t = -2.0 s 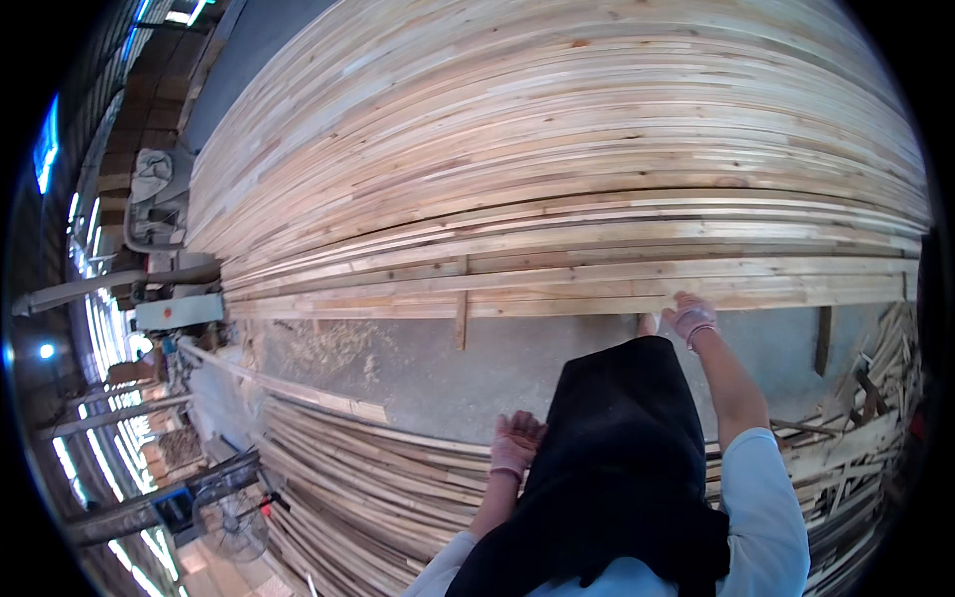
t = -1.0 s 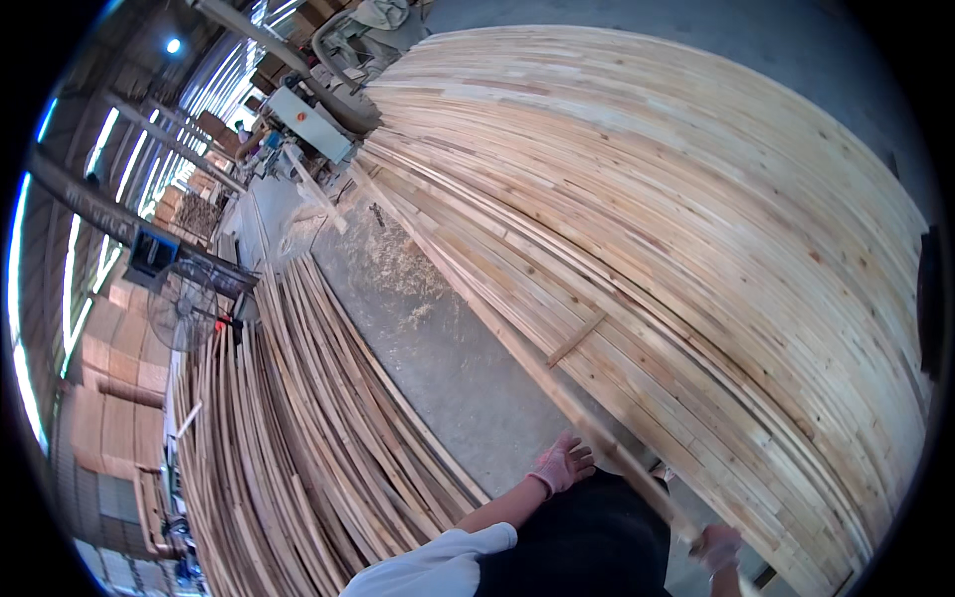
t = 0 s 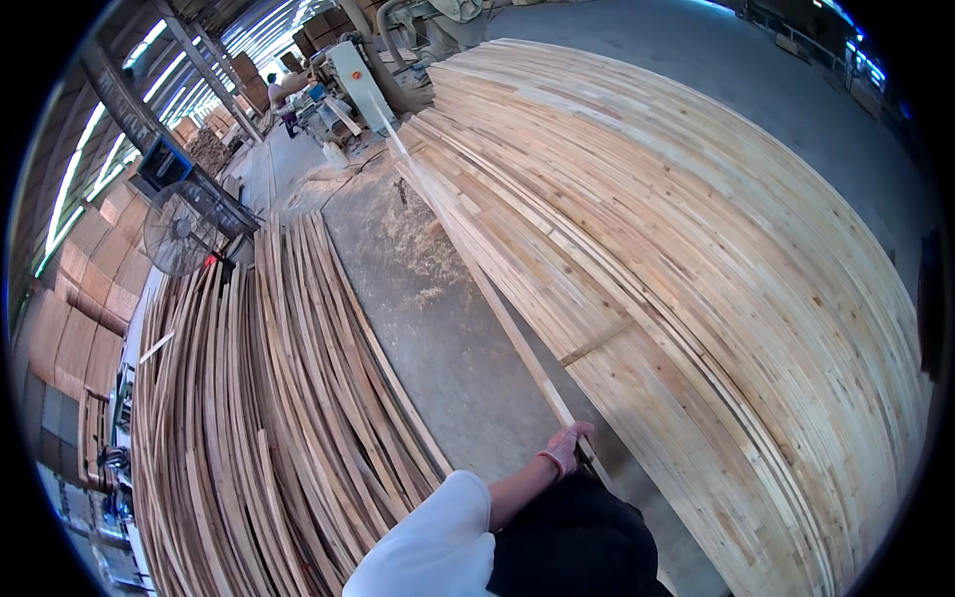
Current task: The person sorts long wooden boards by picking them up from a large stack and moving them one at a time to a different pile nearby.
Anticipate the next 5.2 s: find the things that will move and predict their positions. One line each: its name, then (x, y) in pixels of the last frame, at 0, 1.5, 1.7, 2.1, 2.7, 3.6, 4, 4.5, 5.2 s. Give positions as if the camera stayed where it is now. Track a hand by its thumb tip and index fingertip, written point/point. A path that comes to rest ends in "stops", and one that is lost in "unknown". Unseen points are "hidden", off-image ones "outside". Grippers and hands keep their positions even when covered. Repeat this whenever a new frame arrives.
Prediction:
long pale wooden board: (522, 351) (560, 411) (547, 398) (532, 356) (497, 272) (529, 328) (360, 140) stops
long pale wooden board: hidden hidden hidden hidden hidden hidden (721, 411) (695, 393) (606, 365)
left hand: (589, 428)/(588, 430) (628, 485)/(634, 487) (606, 465)/(613, 468) (579, 402)/(587, 404) (512, 290)/(531, 292) (575, 395)/(582, 408) (526, 348)/(539, 359) (589, 394)/(601, 412) (635, 395)/(642, 405)
right hand: (673, 562)/(677, 563) (692, 535)/(694, 528) (727, 585)/(733, 588) outside (688, 458)/(687, 473) (610, 442)/(606, 450) (677, 443)/(667, 450) (741, 455)/(730, 461) (717, 536)/(712, 525)

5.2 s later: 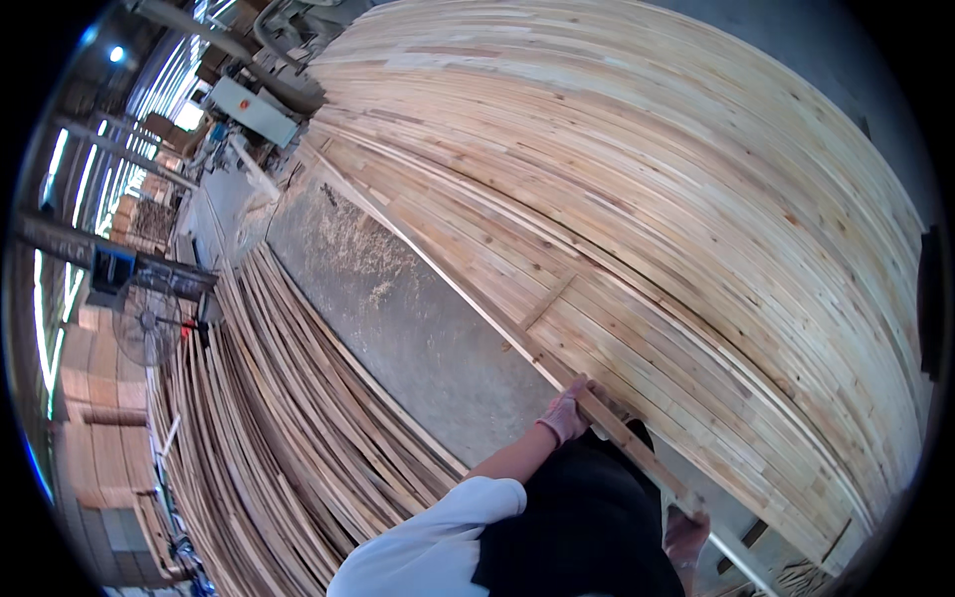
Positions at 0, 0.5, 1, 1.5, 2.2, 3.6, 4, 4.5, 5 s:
long pale wooden board: (537, 355) (466, 358) (443, 359) (463, 376) (468, 396) (402, 307) (377, 287) (376, 286) (243, 155)
left hand: (583, 377)/(593, 385) (536, 408)/(545, 413) (517, 411)/(526, 417) (534, 442)/(547, 442) (538, 451)/(553, 449) (476, 398)/(503, 393) (487, 371)/(502, 377) (512, 387)/(524, 391) (495, 391)/(518, 401)
right hand: (704, 512)/(698, 498) outside/(692, 590) (677, 576)/(689, 568) (666, 536)/(679, 524) (714, 542)/(723, 539) (580, 441)/(593, 451) (576, 456)/(595, 453) (547, 415)/(555, 397) (703, 378)/(712, 379)

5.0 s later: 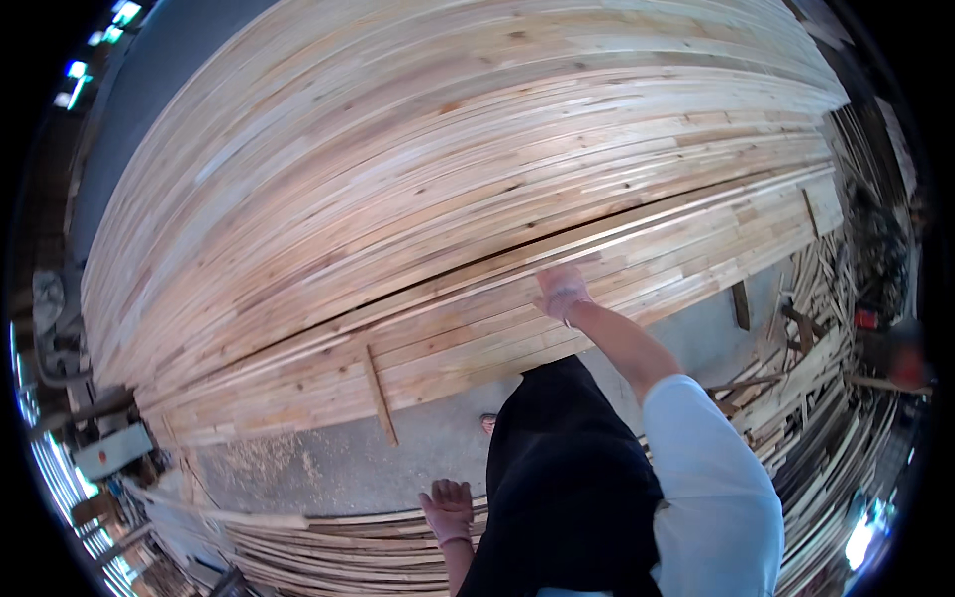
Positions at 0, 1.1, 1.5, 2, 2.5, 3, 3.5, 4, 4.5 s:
long pale wooden board: (500, 275) (358, 471) (321, 548) (326, 568) (364, 567) (391, 544) (380, 590) (295, 560) (303, 531)
left hand: (416, 495)/(434, 487) (422, 448)/(439, 434) (420, 470)/(433, 465) (419, 487)/(429, 481) (439, 496)/(445, 487) (552, 494)/(569, 472) (500, 517)/(506, 503) (286, 545)/(286, 533) (379, 505)/(390, 500)
right hand: (537, 301)/(547, 287) (576, 441)/(587, 417) (659, 456)/(666, 428) (688, 422)/(696, 404) (679, 424)/(688, 404) (550, 500)/(535, 471) (695, 423)/(704, 405) (721, 495)/(731, 465) (462, 540)/(481, 518)

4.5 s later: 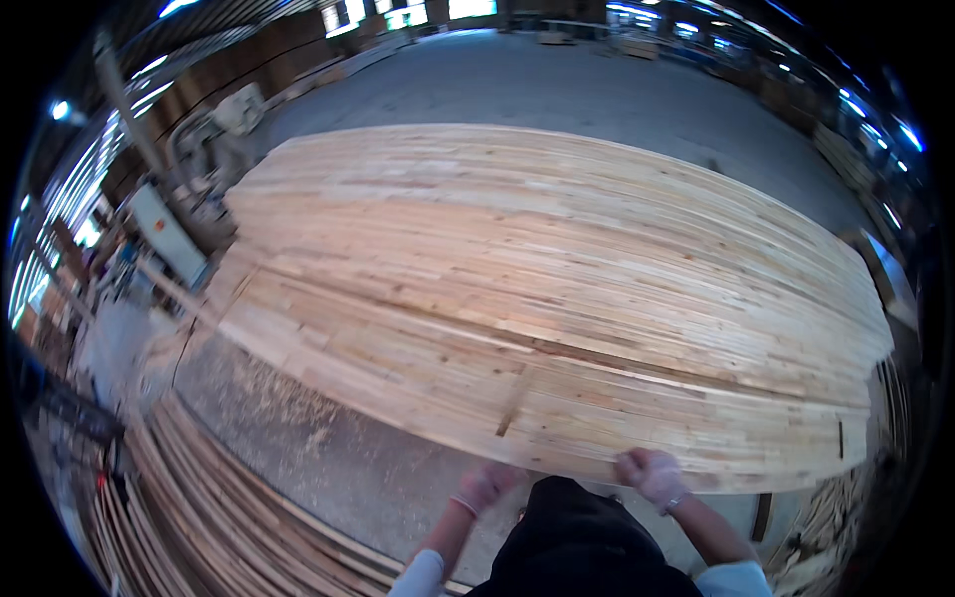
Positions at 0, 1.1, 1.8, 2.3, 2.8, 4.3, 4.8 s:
long pale wooden board: (410, 418) (322, 400) (236, 278) (236, 278) (236, 278) hidden hidden
long wooden board with reddish-brown section: hidden hidden (631, 374) (593, 374) (562, 430) (463, 460) (482, 468)
left hand: (496, 455)/(509, 457) (430, 452)/(448, 454) (544, 478)/(546, 486) (559, 480)/(562, 488) (541, 447)/(560, 448) (519, 473)/(538, 471) (599, 488)/(610, 483)
right hand: (623, 461)/(629, 465) (636, 491)/(640, 490) (668, 401)/(675, 401) (669, 392)/(670, 392) (686, 468)/(682, 467) (719, 518)/(729, 509) (659, 495)/(657, 481)

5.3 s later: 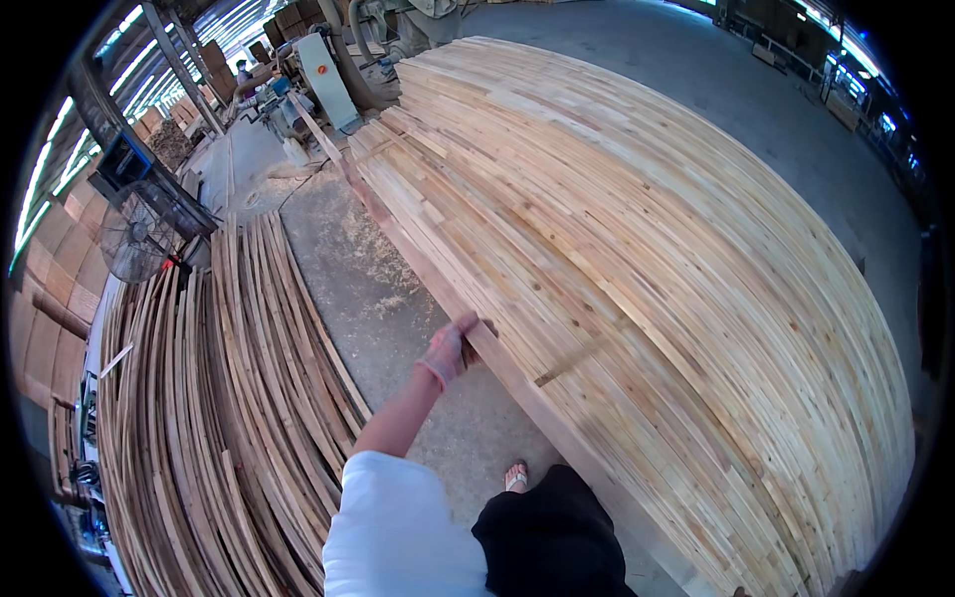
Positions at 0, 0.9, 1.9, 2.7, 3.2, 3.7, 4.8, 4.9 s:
long wooden board with reddish-brown section: (480, 336) (467, 303) (463, 277) hidden hidden hidden hidden hidden
long wooden board with orange-brown streak: hidden hidden (716, 423) (694, 395) (611, 398) (534, 376) (510, 404) (512, 405)
left hand: (472, 314)/(484, 322) (567, 453)/(578, 455) (484, 378)/(493, 383) (575, 413)/(578, 422) (562, 424)/(565, 430) (579, 417)/(576, 424) (558, 433)/(561, 438) (550, 426)/(556, 429)
right hand: (737, 591)/outside (560, 418)/(569, 403) (622, 443)/(621, 444) (703, 450)/(703, 454) (666, 497)/(670, 499) (650, 583)/(664, 570) outside/(678, 588) outside/(683, 582)

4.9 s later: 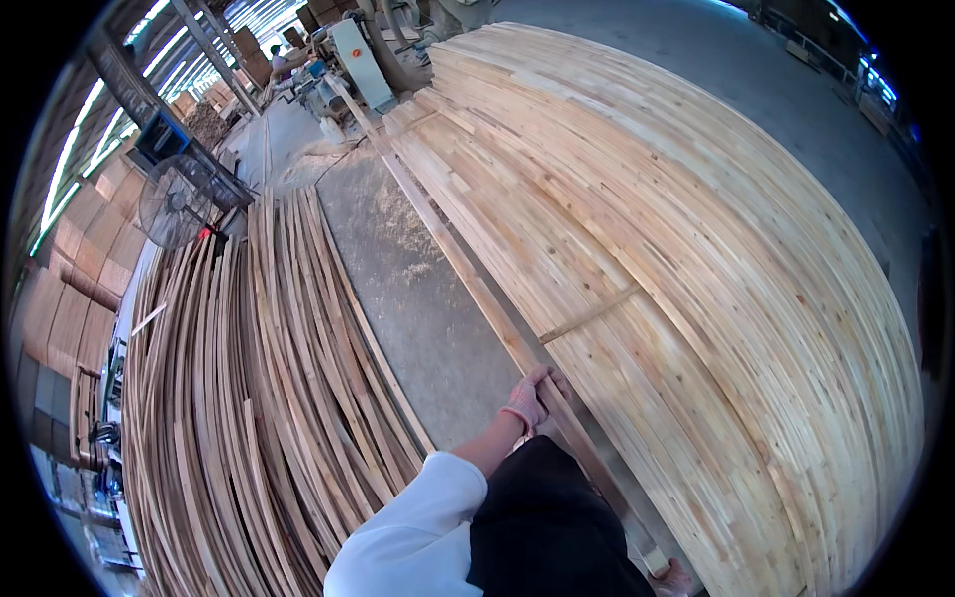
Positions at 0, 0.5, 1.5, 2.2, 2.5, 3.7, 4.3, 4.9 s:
long wooden board with orange-brown streak: (510, 340) (544, 338) (520, 328) (526, 286) (481, 251) (506, 326) (436, 406) (280, 408)
left hand: (548, 369)/(554, 373) (621, 457)/(629, 456) (529, 331)/(531, 326) (526, 345)/(542, 345) (596, 467)/(613, 461) (577, 412)/(603, 416) (551, 493)/(585, 488) (269, 418)/(289, 402)
right hand: (651, 579)/(674, 562) (646, 464)/(661, 441) outside/(674, 595) (637, 560)/(659, 553) (552, 401)/(582, 392) (657, 534)/(666, 526) (657, 537)/(668, 517) (630, 524)/(642, 488)

